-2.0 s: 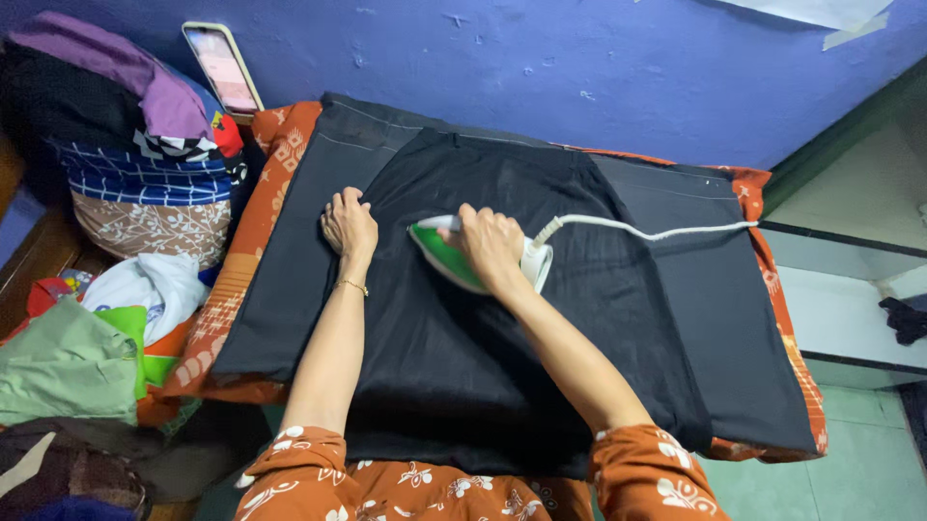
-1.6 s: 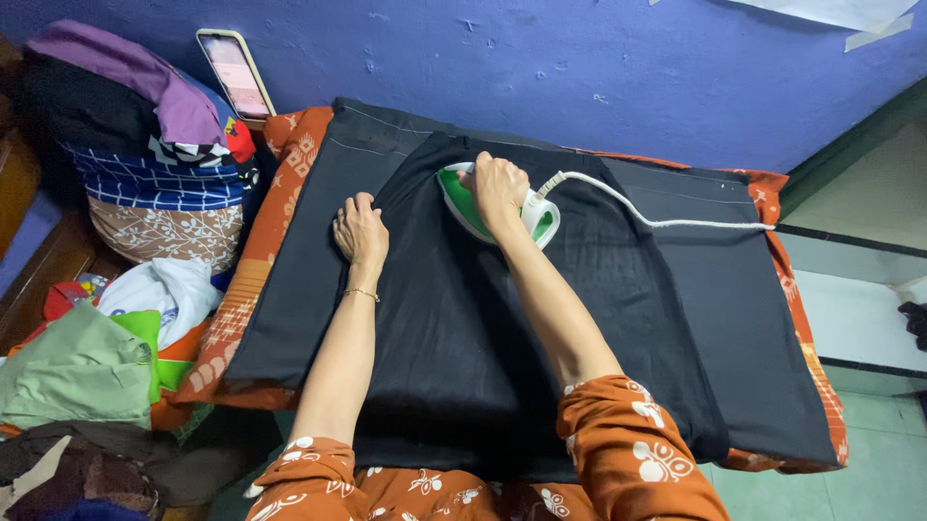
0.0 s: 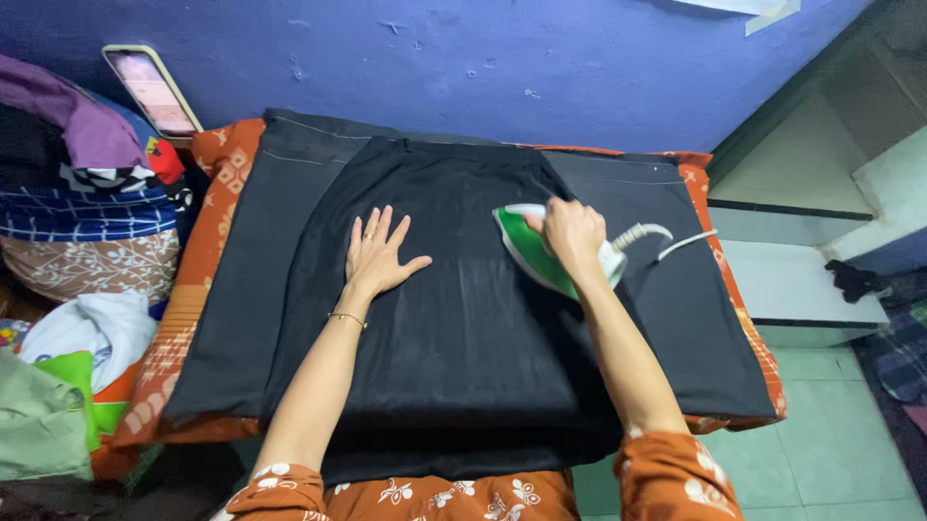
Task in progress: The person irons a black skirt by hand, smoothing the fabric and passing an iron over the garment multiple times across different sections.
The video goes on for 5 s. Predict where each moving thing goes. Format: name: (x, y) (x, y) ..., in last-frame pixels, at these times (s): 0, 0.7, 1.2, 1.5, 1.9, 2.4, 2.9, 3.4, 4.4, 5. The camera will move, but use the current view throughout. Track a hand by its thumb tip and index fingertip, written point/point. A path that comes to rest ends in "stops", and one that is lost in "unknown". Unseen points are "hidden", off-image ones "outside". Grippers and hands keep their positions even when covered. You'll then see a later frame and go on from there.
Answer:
green and white clothes iron: (556, 249) (599, 244) (560, 234) (534, 229) (525, 208) (549, 299) (552, 294) (522, 199) (569, 206) (603, 318)
right hand: (525, 218)/(556, 220) (573, 210)/(604, 214) (528, 211)/(557, 203) (501, 203)/(533, 200) (493, 178)/(526, 177) (511, 271)/(547, 270) (514, 265)/(554, 268) (488, 170)/(519, 169) (540, 187)/(566, 174) (574, 313)/(609, 299)

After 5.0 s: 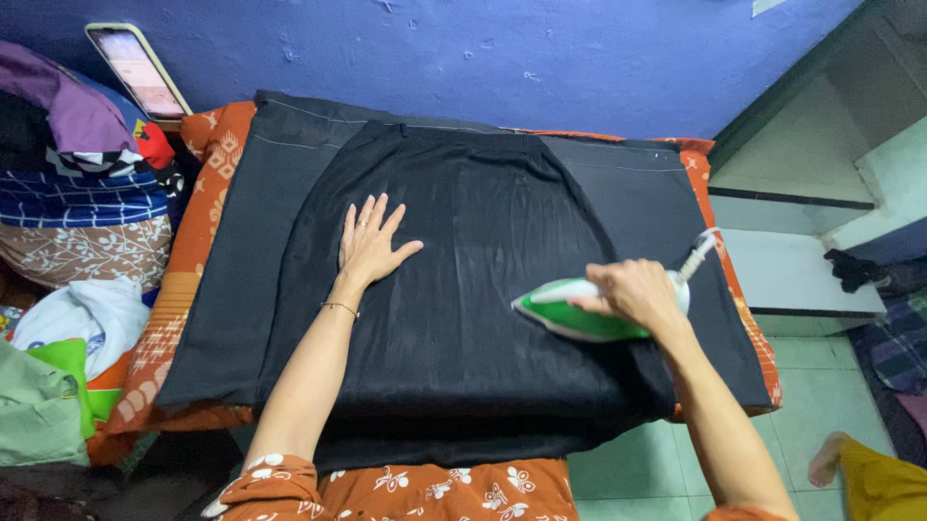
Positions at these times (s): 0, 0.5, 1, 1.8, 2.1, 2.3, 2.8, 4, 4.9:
green and white clothes iron: (600, 307) (597, 250) (560, 204) (529, 200) (533, 256) (540, 303) (492, 252) (524, 228) (565, 301)
left hand: (422, 245)/(402, 206) (421, 245)/(401, 204) (420, 243)/(400, 204) (418, 243)/(398, 203) (415, 244)/(395, 204) (416, 244)/(397, 204) (392, 231)/(375, 203) (395, 236)/(377, 205) (396, 238)/(379, 203)
right hand: (570, 302)/(606, 288) (562, 228)/(599, 223) (526, 189)/(552, 173) (494, 165)/(527, 168) (494, 224)/(530, 225) (501, 281)/(539, 277) (454, 225)/(483, 216) (488, 204)/(523, 199) (525, 274)/(568, 276)

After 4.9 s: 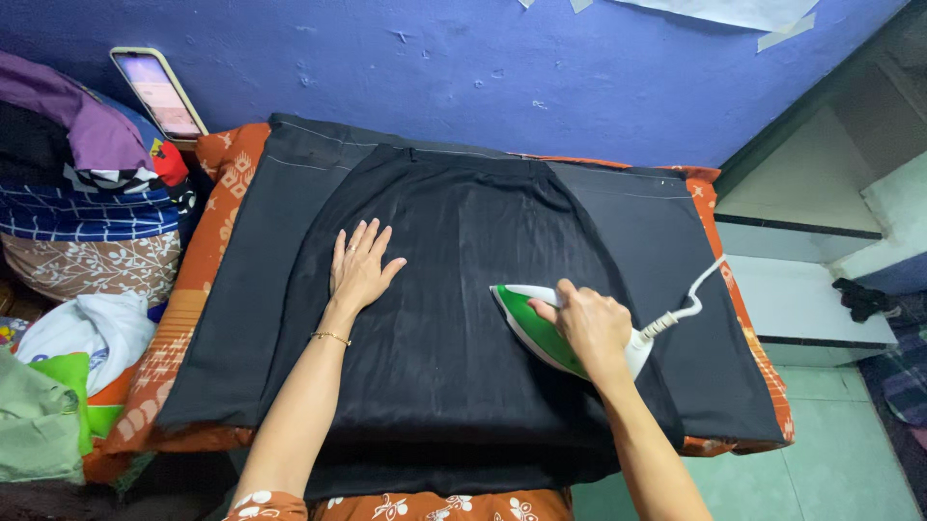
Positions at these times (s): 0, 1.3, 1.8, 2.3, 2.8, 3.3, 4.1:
green and white clothes iron: (569, 331) (562, 268) (567, 314) (558, 245) (555, 233) (574, 338) (572, 261)
right hand: (530, 303)/(572, 306) (525, 236)/(560, 239) (527, 282)/(568, 286) (522, 212)/(555, 214) (522, 203)/(553, 203) (534, 308)/(575, 312) (539, 227)/(572, 230)

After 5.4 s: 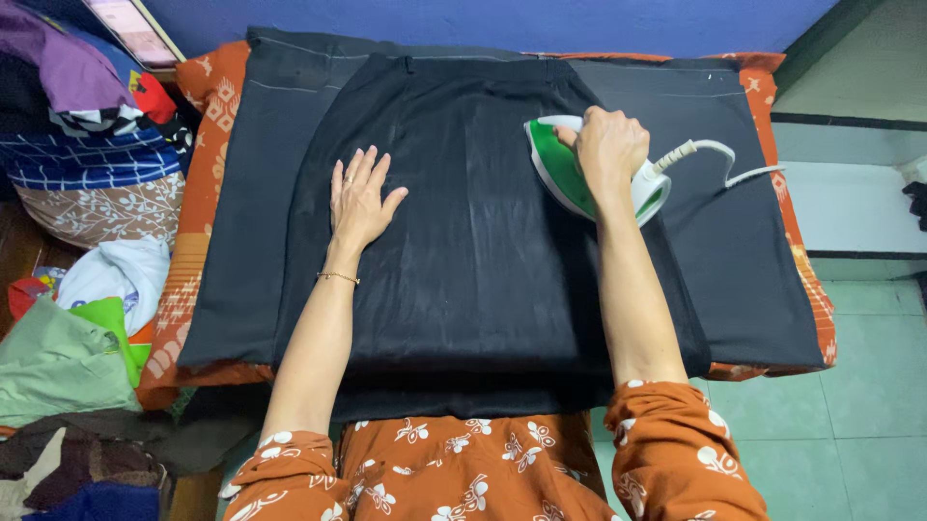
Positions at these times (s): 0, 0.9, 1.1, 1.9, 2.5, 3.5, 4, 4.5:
green and white clothes iron: (594, 171) (592, 147) (582, 142) (455, 135) (435, 190) (477, 201) (565, 189) (556, 193)
left hand: (405, 190)/(386, 156) (404, 193)/(383, 159) (403, 192)/(383, 157) (323, 171)/(306, 163) (319, 163)/(304, 166) (317, 166)/(320, 156) (344, 171)/(332, 159) (382, 175)/(362, 144)
right hand: (554, 135)/(593, 134) (553, 113)/(594, 110) (538, 115)/(577, 106) (404, 113)/(438, 100) (383, 179)/(415, 153) (427, 179)/(464, 169) (522, 156)/(562, 155) (520, 156)/(549, 154)

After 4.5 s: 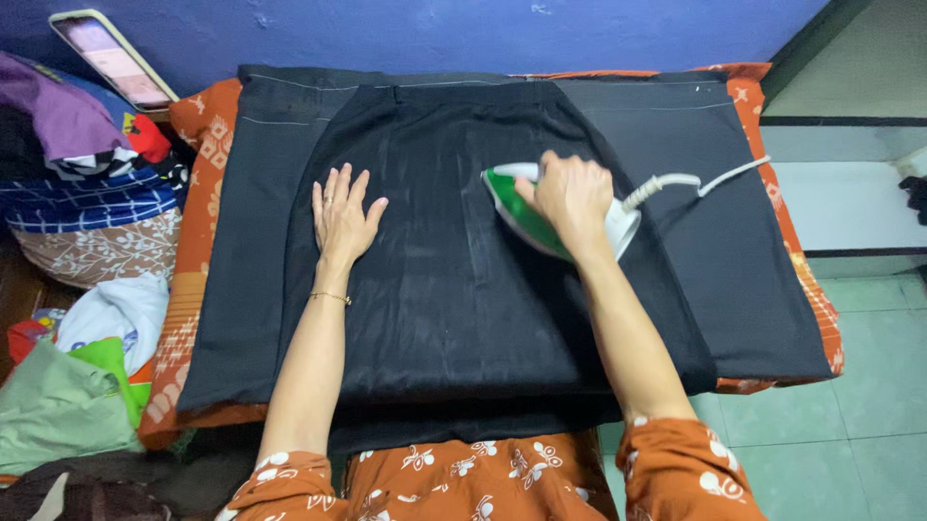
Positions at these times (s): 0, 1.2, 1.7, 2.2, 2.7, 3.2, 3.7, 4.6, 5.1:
green and white clothes iron: (558, 211) (604, 270) (662, 262) (624, 169) (606, 193) (583, 164) (558, 187) (555, 200) (576, 304)
left hand: (384, 201)/(364, 172) (429, 226)/(408, 182) (427, 225)/(401, 179) stops
right hand: (520, 177)/(549, 174) (560, 241)/(606, 239) (623, 227)/(672, 235) (588, 131)/(627, 132) (564, 163)/(604, 159) (538, 135)/(579, 129) (513, 160)/(550, 151) (512, 170)/(550, 165) (529, 283)/(574, 274)

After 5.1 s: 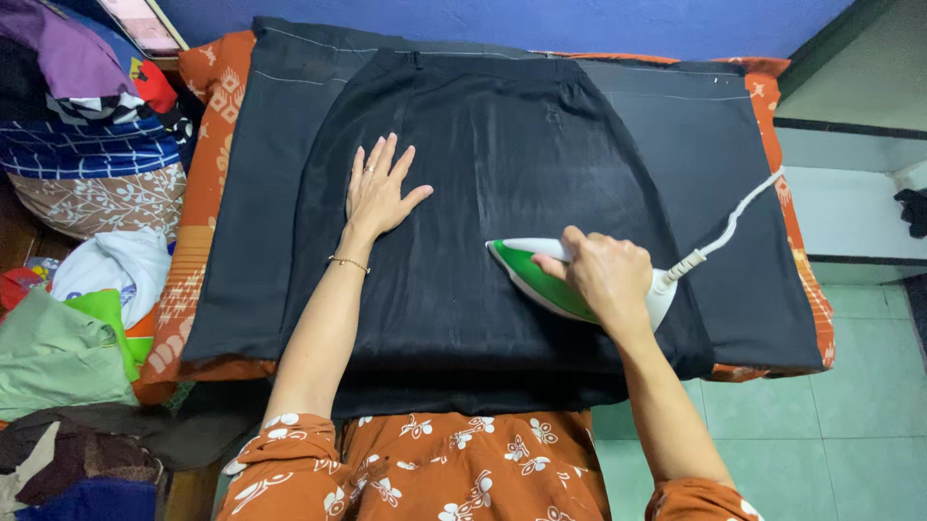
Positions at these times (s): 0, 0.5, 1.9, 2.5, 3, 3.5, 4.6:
green and white clothes iron: (579, 281) (528, 220) (442, 128) (475, 238) (529, 235) (546, 160) (548, 130)
left hand: (430, 190)/(410, 147) (424, 188)/(406, 147) (342, 155)/(339, 140) (343, 155)/(334, 138) (396, 159)/(388, 140) (404, 183)/(387, 142) (400, 178)/(380, 134)
right hand: (535, 258)/(580, 251) (482, 197)/(524, 189) (390, 106)/(418, 87) (425, 223)/(459, 206) (484, 213)/(529, 207) (502, 127)/(543, 125) (505, 102)/(547, 93)

